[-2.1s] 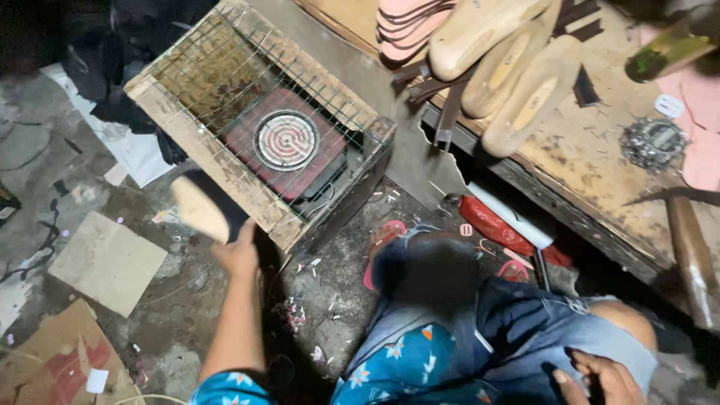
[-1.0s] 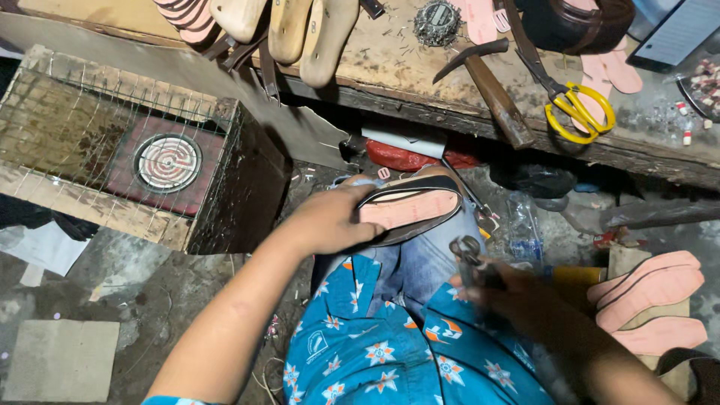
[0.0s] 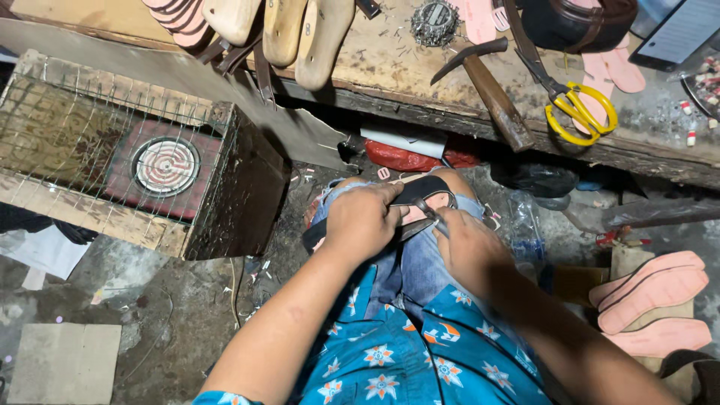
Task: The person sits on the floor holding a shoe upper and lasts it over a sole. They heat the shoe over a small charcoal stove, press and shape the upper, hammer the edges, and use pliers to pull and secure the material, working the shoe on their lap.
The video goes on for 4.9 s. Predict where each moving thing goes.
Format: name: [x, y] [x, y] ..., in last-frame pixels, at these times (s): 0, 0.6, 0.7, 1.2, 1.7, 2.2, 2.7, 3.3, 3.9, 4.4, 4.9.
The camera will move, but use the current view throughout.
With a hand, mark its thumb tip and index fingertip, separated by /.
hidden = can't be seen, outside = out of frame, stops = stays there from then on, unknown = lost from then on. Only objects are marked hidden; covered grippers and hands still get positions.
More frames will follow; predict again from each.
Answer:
black shoe on wooden last: [399, 209] [407, 214] [410, 214] [420, 213] [426, 191] [400, 212] [395, 208] [403, 191] [408, 190] [416, 194] [421, 189]
metal lasting pincers: [436, 223] [432, 230] [433, 231] [449, 243] [508, 253] [409, 257] [393, 243] [398, 231] [410, 225] [419, 228] [430, 219]
left hand: [406, 212]/[400, 190] [409, 206]/[406, 189] [409, 212]/[404, 198] [421, 215]/[401, 203] [430, 168]/[409, 110] [356, 240]/[361, 213] [356, 237]/[360, 214] [363, 226]/[369, 197] [387, 214]/[387, 175] [394, 222]/[395, 183] [405, 213]/[400, 175]
right hand: [439, 235]/[442, 213] [449, 253]/[450, 246] [449, 251]/[450, 247] [462, 261]/[458, 226] [497, 280]/[486, 254] [409, 281]/[393, 248] [394, 263]/[398, 241] [409, 253]/[409, 235] [425, 238]/[425, 227] [436, 253]/[442, 241] [448, 239]/[450, 229]

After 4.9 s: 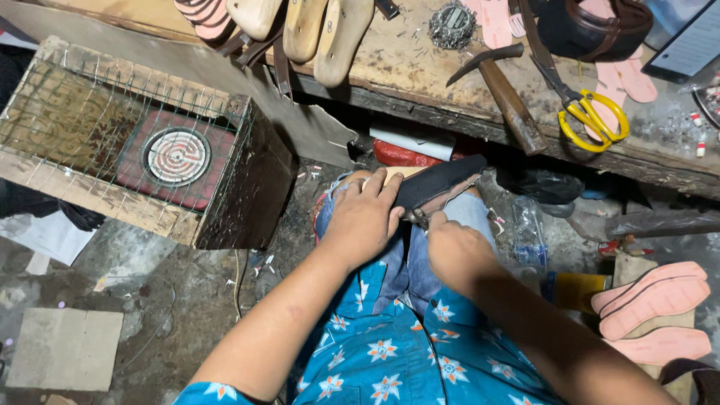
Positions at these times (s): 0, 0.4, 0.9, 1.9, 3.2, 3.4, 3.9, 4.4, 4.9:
black shoe on wooden last: [416, 191] [418, 188] [421, 188] [429, 190] [434, 190] [432, 195] stops
metal lasting pincers: [424, 222] [426, 215] [430, 219] [442, 215] [451, 212] [453, 218] [461, 212] [463, 220] [461, 236]
left hand: [398, 213]/[396, 176] [403, 211]/[398, 174] [408, 211]/[403, 171] [420, 207]/[415, 164] [432, 209]/[422, 164] [431, 214]/[423, 170] [438, 204]/[430, 165] [434, 213]/[431, 173] [440, 210]/[426, 181]
right hand: [440, 242]/[443, 233] [445, 233]/[449, 225] [447, 235]/[452, 225] [461, 236]/[460, 225] [469, 234]/[473, 216] [472, 237]/[475, 230] [466, 231]/[471, 210] [471, 238]/[475, 224] [455, 252]/[444, 242]

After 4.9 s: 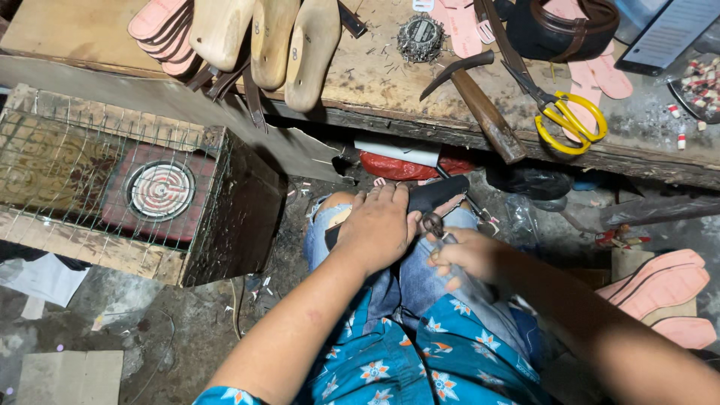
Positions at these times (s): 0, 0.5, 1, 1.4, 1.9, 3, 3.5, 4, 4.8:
black shoe on wooden last: [411, 202] [411, 208] [414, 206] [414, 208] [410, 212] [406, 224] [393, 228] [395, 228] [364, 221]
metal lasting pincers: [444, 240] [444, 225] [454, 223] [454, 226] [457, 283] [444, 308] stops
wooden-handled hammer: [481, 101] [481, 101] [481, 101] [481, 101] [481, 101] [469, 225] [430, 241] [440, 228] [497, 114]
left hand: [417, 216]/[402, 188] [417, 225]/[402, 191] [430, 217]/[413, 193] [431, 222]/[410, 201] [437, 216]/[410, 199] [410, 244]/[413, 203] [356, 251]/[367, 224] [361, 255]/[363, 227] [342, 230]/[323, 208]
right hand: [438, 257]/[428, 247] [452, 249]/[452, 227] [453, 245]/[455, 227] [458, 250]/[457, 231] [461, 295]/[458, 273] [472, 245]/[486, 245] [435, 264]/[447, 250] [447, 253]/[459, 241] [394, 230]/[396, 203]

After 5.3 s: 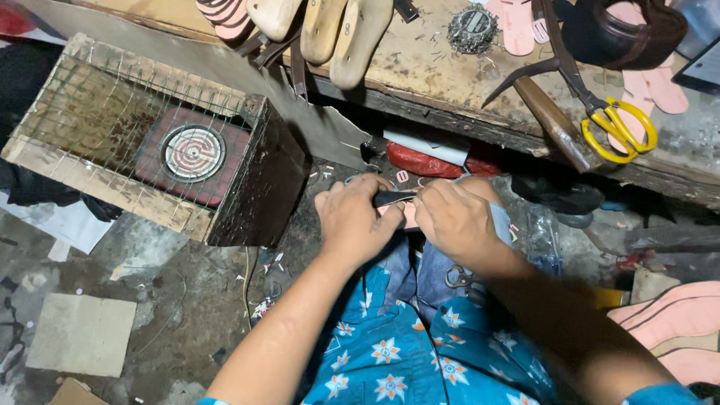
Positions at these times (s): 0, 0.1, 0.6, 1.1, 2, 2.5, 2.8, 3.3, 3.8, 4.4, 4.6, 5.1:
black shoe on wooden last: [399, 206] [397, 207] [410, 208] [402, 211] [411, 204] [414, 197] [416, 195] [423, 197] [426, 202] [424, 199] stops
metal lasting pincers: [464, 280] [464, 280] [478, 282] [422, 256] [408, 240] [413, 231] [423, 225] [421, 229] [435, 230] [422, 227] [429, 230] [439, 255]
left hand: [399, 208]/[386, 190] [398, 208]/[386, 196] [393, 226]/[379, 205] [386, 252]/[375, 205] [392, 236]/[394, 197] [393, 218]/[394, 191] [397, 218]/[396, 189] [403, 218]/[405, 191] [409, 219]/[412, 192] [408, 212]/[408, 187] [408, 217]/[408, 190] [414, 213]/[406, 185]
right hand: [416, 205]/[420, 198] [413, 205]/[417, 197] [472, 306]/[496, 275] [417, 274]/[410, 260] [418, 271]/[426, 256] [421, 258]/[430, 244] [431, 243]/[437, 233] [436, 246]/[439, 236] [437, 250]/[440, 228] [425, 248]/[429, 228] [439, 246]/[444, 235] [435, 243]/[422, 238]

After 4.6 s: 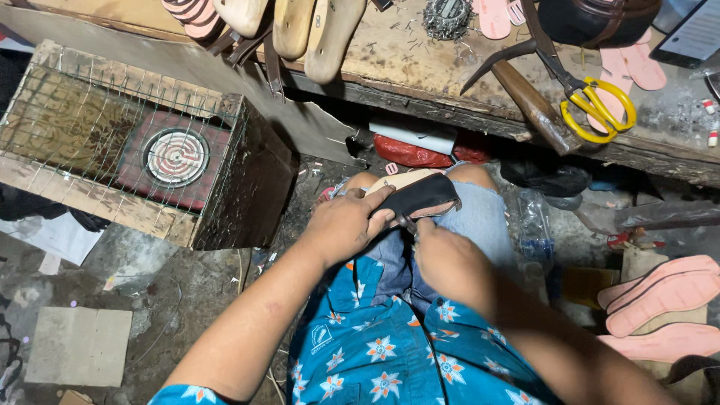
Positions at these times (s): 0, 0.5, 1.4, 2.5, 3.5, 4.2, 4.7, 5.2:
black shoe on wooden last: [405, 199] [403, 195] [409, 197] [397, 203] [394, 205] [392, 205] stops
metal lasting pincers: [411, 227] [422, 252] [449, 284] [449, 284] [593, 93] [577, 96] stops
wooden-handled hammer: [526, 94] [526, 94] [526, 94] [470, 201] [666, 69] [458, 213] [431, 221] [455, 223]
left hand: [389, 216]/[388, 189] [395, 211]/[386, 183] [418, 210]/[383, 202] [373, 225]/[381, 213] [362, 228]/[369, 211] stops
right hand: [422, 243]/[428, 231] [417, 241]/[405, 235] [493, 183]/[512, 143] [471, 228]/[478, 228] [621, 118]/[637, 118] [464, 240]/[463, 240] [437, 251]/[449, 243] [440, 261]/[445, 254]

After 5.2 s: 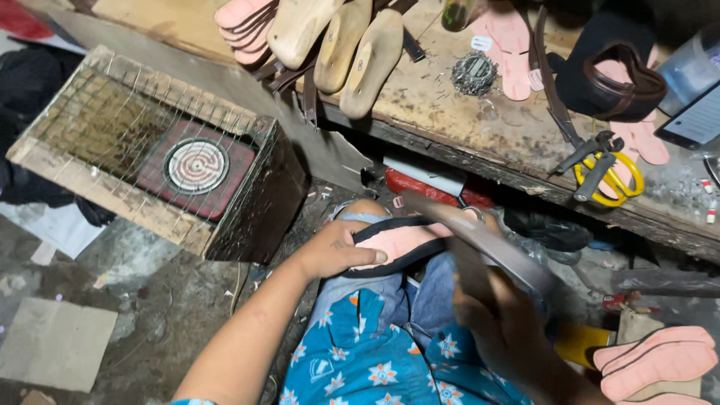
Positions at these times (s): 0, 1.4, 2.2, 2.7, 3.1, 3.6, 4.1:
black shoe on wooden last: [405, 241] [411, 227] [384, 213] [397, 270] [420, 280] [409, 264] [374, 260]
wooden-handled hammer: [472, 264] [493, 233] [523, 162] stops
left hand: [379, 261]/[386, 247] [367, 246]/[380, 210] [380, 240]/[380, 193] [369, 231]/[428, 252] [404, 256]/[452, 274] [399, 248]/[424, 244] [346, 211]/[396, 235]
right hand: [452, 300]/[456, 293] [497, 271]/[505, 226] [514, 199]/[529, 159] [458, 222]/[447, 206] [465, 212]/[444, 190] [445, 247]/[432, 195] [394, 297]/[375, 282]

